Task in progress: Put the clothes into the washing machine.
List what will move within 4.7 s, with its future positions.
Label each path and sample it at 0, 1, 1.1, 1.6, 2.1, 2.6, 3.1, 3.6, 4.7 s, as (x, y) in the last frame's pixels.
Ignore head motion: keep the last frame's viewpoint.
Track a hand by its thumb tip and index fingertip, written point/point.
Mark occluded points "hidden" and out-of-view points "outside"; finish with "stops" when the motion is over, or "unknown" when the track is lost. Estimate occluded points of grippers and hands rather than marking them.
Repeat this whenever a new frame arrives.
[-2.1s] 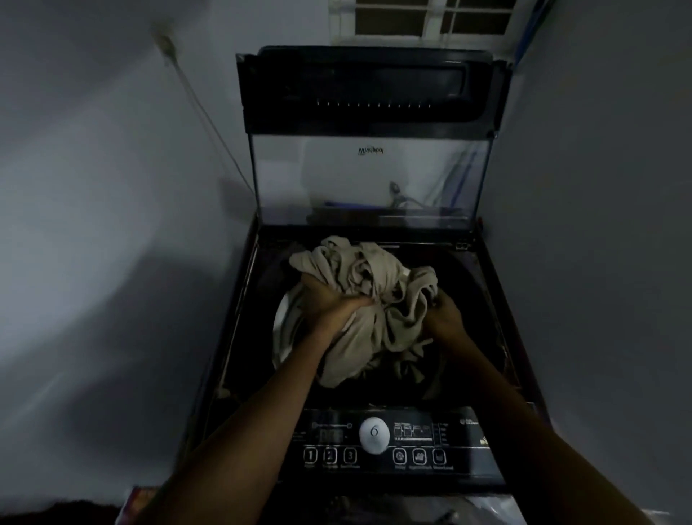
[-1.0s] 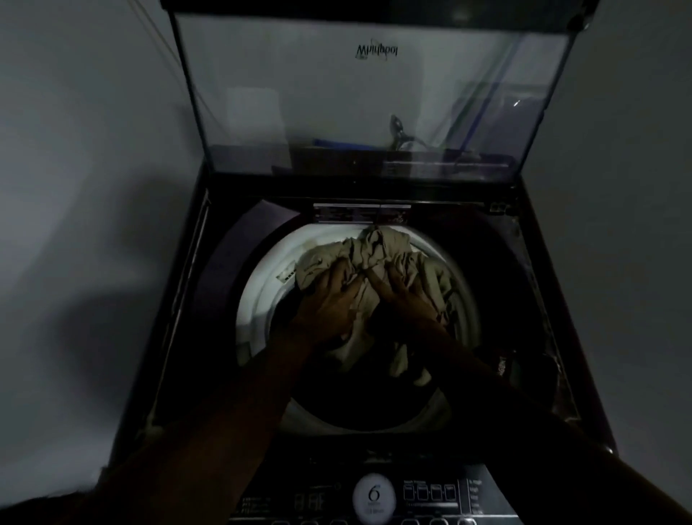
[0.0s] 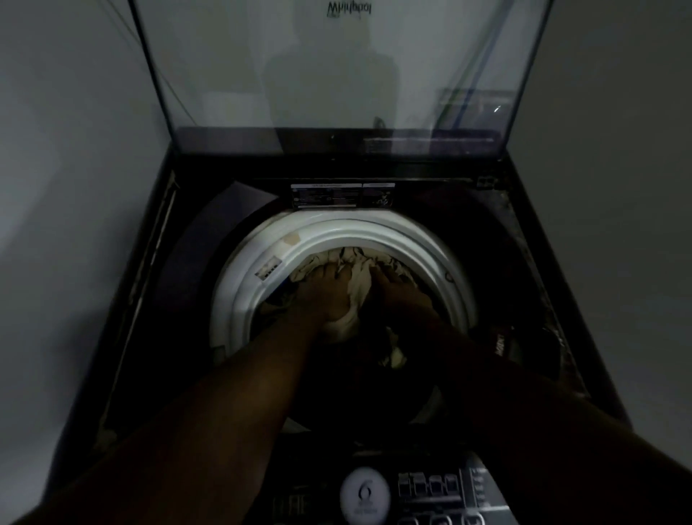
beige cloth: (355, 290) (377, 324) stops
pink patterned sheet: hidden (489, 432) (489, 432) (489, 432) (489, 432) (489, 432) (486, 433) (528, 446) outside
left hand: (350, 291)/(346, 260) (672, 393)/(635, 339) outside/(666, 351) outside (685, 503)/(657, 454) (544, 465)/(532, 436) (480, 425)/(468, 402) (516, 435)/(503, 409) outside
right hand: (361, 299)/(377, 265) outside outside outside outside (601, 457)/(592, 442) (485, 424)/(477, 407) (536, 420)/(537, 423) outside

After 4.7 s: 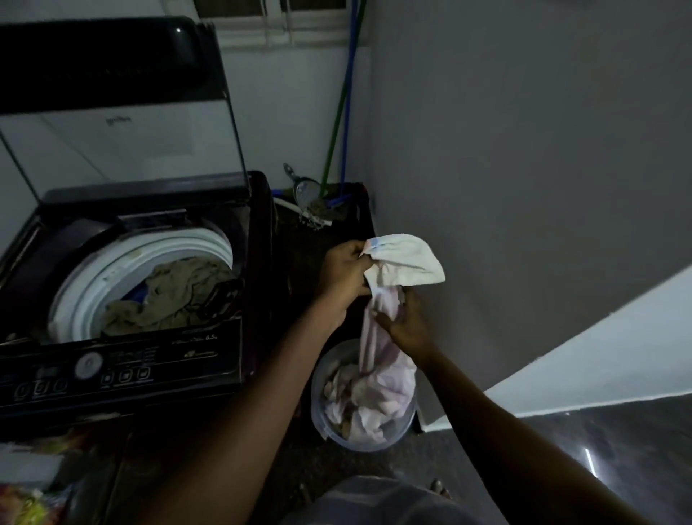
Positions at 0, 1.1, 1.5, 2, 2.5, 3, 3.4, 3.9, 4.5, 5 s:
pink patterned sheet: (383, 341) (369, 289) (383, 298) (376, 307) (355, 264) (384, 291) (349, 291) (345, 270) (382, 296) (361, 283)
left hand: (369, 259)/(378, 252) (353, 177)/(378, 181) (325, 225)/(310, 192) (376, 227)/(356, 226) (357, 137)/(346, 142) (370, 217)/(338, 181) (348, 208)/(312, 184) (337, 147)/(301, 136) (355, 219)/(318, 200) (353, 194)/(308, 177)
right hand: (374, 312)/(395, 287) (351, 303)/(365, 266) (396, 257)/(404, 257) (349, 217)/(339, 192) (350, 272)/(357, 256) (386, 196)/(383, 190) (352, 197)/(335, 191) (349, 273)/(356, 257) (364, 228)/(356, 205) (399, 196)/(378, 196)

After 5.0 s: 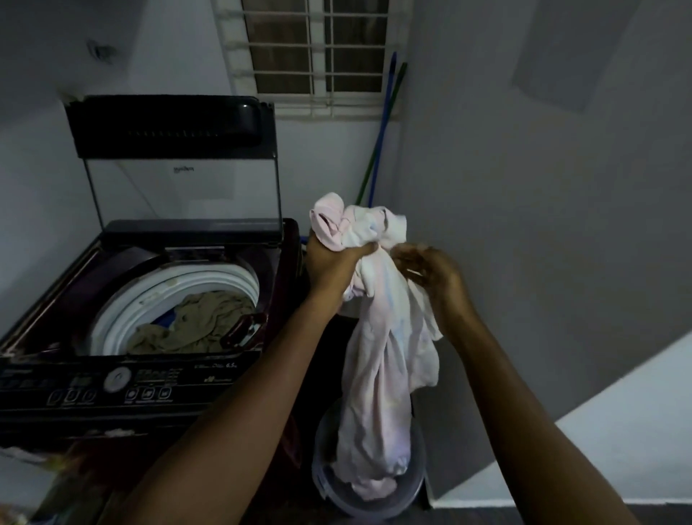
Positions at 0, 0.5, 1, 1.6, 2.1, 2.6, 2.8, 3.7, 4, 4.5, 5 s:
pink patterned sheet: (378, 325) (375, 310) (384, 316) (364, 299) (370, 305) (382, 296) (375, 291) (361, 274) (376, 272) (372, 269) (372, 259)
left hand: (378, 245)/(339, 227) (347, 220)/(316, 214) (377, 241)/(324, 213) (371, 226)/(320, 207) (338, 220)/(281, 201) (365, 244)/(317, 219) (379, 246)/(327, 221) (339, 215)/(284, 202) (348, 246)/(293, 213) (367, 242)/(298, 215) (350, 219)/(307, 202)
right hand: (418, 250)/(399, 248) (413, 309)/(415, 301) (390, 251)/(370, 232) (401, 235)/(388, 224) (418, 311)/(417, 300) (387, 228)/(363, 232) (397, 211)/(361, 222) (395, 312)/(401, 310) (444, 244)/(449, 230) (386, 207)/(354, 219) (394, 227)/(378, 215)

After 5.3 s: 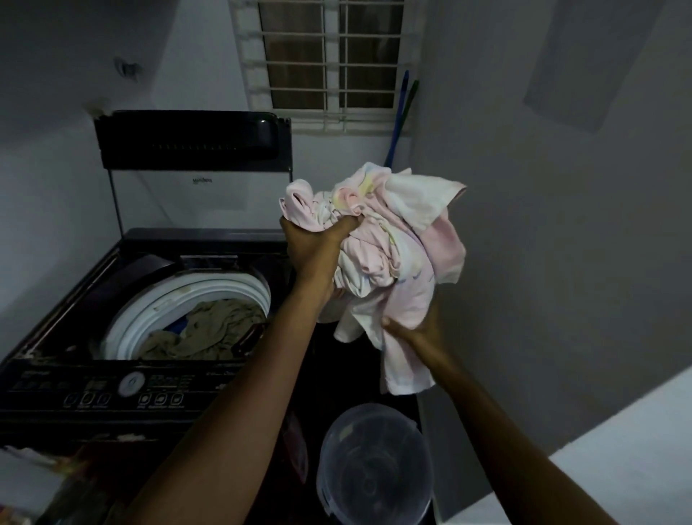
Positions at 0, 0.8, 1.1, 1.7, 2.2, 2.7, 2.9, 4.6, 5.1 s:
pink patterned sheet: (385, 254) (331, 240) (279, 220) (219, 225) (127, 239) (173, 306) (188, 316) hidden hidden
left hand: (359, 217)/(312, 207) (317, 223)/(271, 208) (272, 196)/(233, 180) (217, 208)/(173, 195) (137, 223)/(95, 210) (185, 289)/(161, 281) (186, 302)/(180, 297) unknown
right hand: (380, 316)/(419, 283) (348, 212)/(341, 189) (303, 190)/(320, 172) (245, 204)/(259, 192) (163, 221)/(183, 213) (193, 294)/(217, 283) (186, 327)/(208, 302) unknown

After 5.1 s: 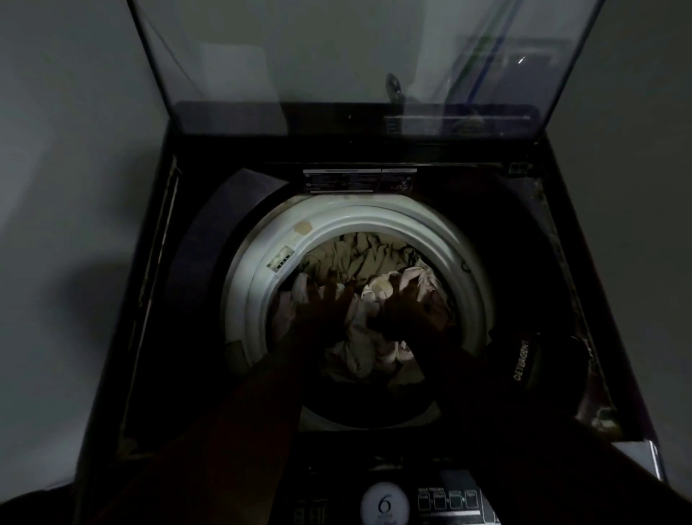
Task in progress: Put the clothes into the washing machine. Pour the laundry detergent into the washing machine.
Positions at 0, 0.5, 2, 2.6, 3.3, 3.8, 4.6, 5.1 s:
pink patterned sheet: hidden (364, 332) (390, 339) stops
Ghadi detergent packet: (109, 490) (109, 490) (109, 490) (109, 490) (123, 486) (129, 476) outside outside

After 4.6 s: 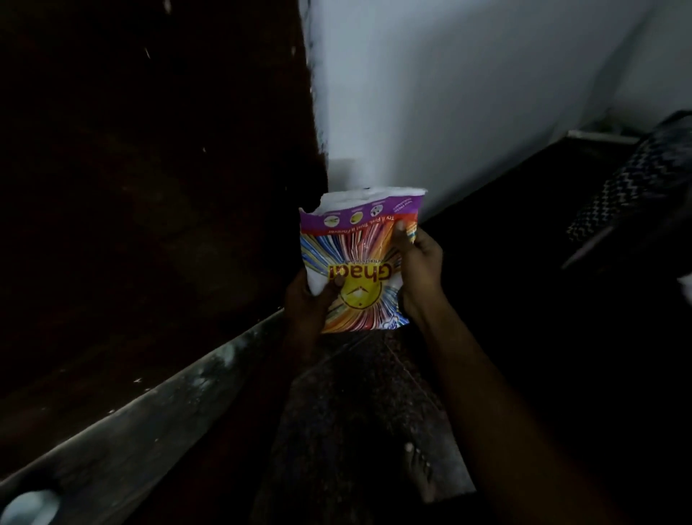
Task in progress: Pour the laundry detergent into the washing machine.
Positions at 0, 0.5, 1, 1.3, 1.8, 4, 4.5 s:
left hand: (346, 275)/(325, 258) (563, 68)/(485, 23) unknown

